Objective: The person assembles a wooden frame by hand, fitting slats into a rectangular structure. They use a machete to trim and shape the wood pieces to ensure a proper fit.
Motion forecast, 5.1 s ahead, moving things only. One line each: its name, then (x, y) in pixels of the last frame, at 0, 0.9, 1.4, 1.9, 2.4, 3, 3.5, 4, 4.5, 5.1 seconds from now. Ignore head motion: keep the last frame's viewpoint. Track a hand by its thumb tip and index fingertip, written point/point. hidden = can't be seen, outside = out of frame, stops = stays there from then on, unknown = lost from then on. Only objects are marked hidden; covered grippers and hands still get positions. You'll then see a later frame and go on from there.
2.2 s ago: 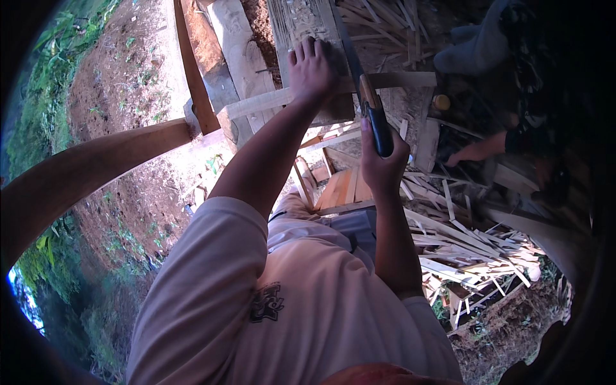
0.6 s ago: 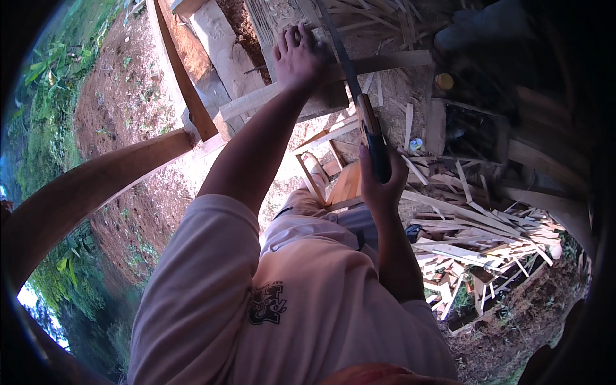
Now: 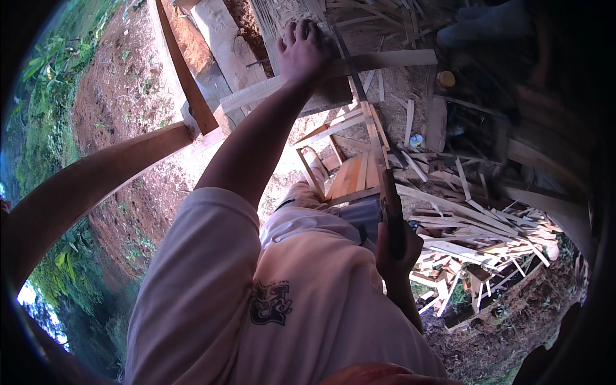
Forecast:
hand saw with wooden and black handle: (377, 149) (382, 131) (384, 148) (375, 122) (358, 65) (375, 128) (398, 171) (360, 57) (371, 111) (393, 190)
left hand: (328, 40)/(311, 21) (324, 34)/(304, 20) (332, 76)/(321, 61) (339, 81)/(323, 62) (342, 80)/(327, 61) (340, 76)/(325, 54) (342, 75)/(329, 58) (346, 84)/(334, 64) (342, 79)/(328, 58) (343, 76)/(333, 58)
right hand: (378, 224)/(385, 227) (393, 199)/(399, 201) (389, 209)/(395, 214) (389, 191)/(397, 192) (362, 105)/(368, 115) (380, 197)/(387, 195) (404, 254)/(412, 250) (369, 89)/(376, 98) (374, 173)/(379, 171) (390, 263)/(406, 250)

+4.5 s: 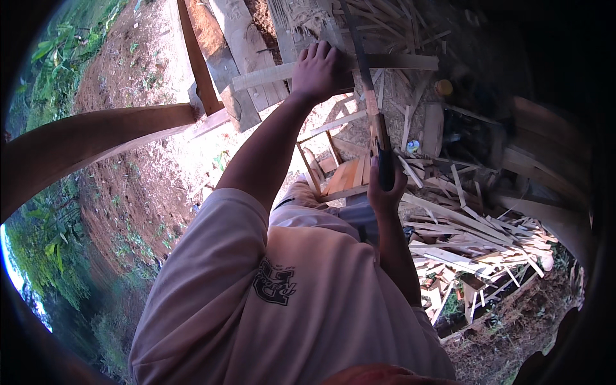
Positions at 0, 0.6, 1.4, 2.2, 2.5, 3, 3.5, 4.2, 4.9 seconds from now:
hand saw with wooden and black handle: (372, 101) (393, 175) (370, 71) (373, 88) (367, 54) (399, 186) (366, 49) (402, 175) (387, 149)
right hand: (373, 160)/(378, 159) (389, 250)/(405, 237) (366, 113)/(370, 119) (377, 128)/(381, 138) (367, 89)/(371, 97) (395, 262)/(405, 256) (362, 73)/(368, 87) (403, 256)/(413, 247) (388, 217)/(391, 216)

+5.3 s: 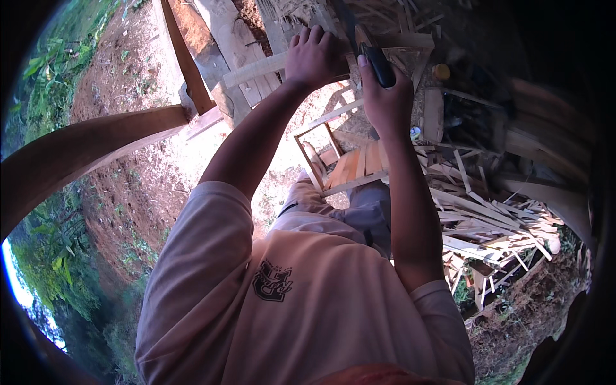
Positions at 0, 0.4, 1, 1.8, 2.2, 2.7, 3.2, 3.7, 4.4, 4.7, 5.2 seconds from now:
hand saw with wooden and black handle: (360, 37) (407, 164) (378, 100) (416, 94) (434, 214) (438, 225) (458, 136) (444, 123) hidden hidden hidden
pale wooden slat: (325, 51) (328, 50) (326, 51) (285, 60) (277, 58) (271, 60) (277, 91) (288, 75) (360, 175) (377, 170) (377, 126)
left hand: (341, 57)/(331, 41) (341, 57)/(332, 41) (339, 57)/(329, 41) (344, 58)/(333, 43) (335, 50)/(321, 36) (320, 44)/(314, 31) (288, 48)/(306, 30) (297, 55)/(316, 33) (344, 151)/(348, 141) (368, 174)/(361, 164) (380, 178)/(372, 154)
right hand: (359, 60)/(366, 76) (415, 247)/(421, 239) (386, 154)/(387, 156) (427, 126)/(424, 138) (429, 245)/(426, 249) (430, 236)/(427, 236) (451, 131)/(461, 133) (440, 138)/(447, 135) (382, 211)/(390, 193) (381, 195)/(379, 188) (376, 136)/(374, 136)

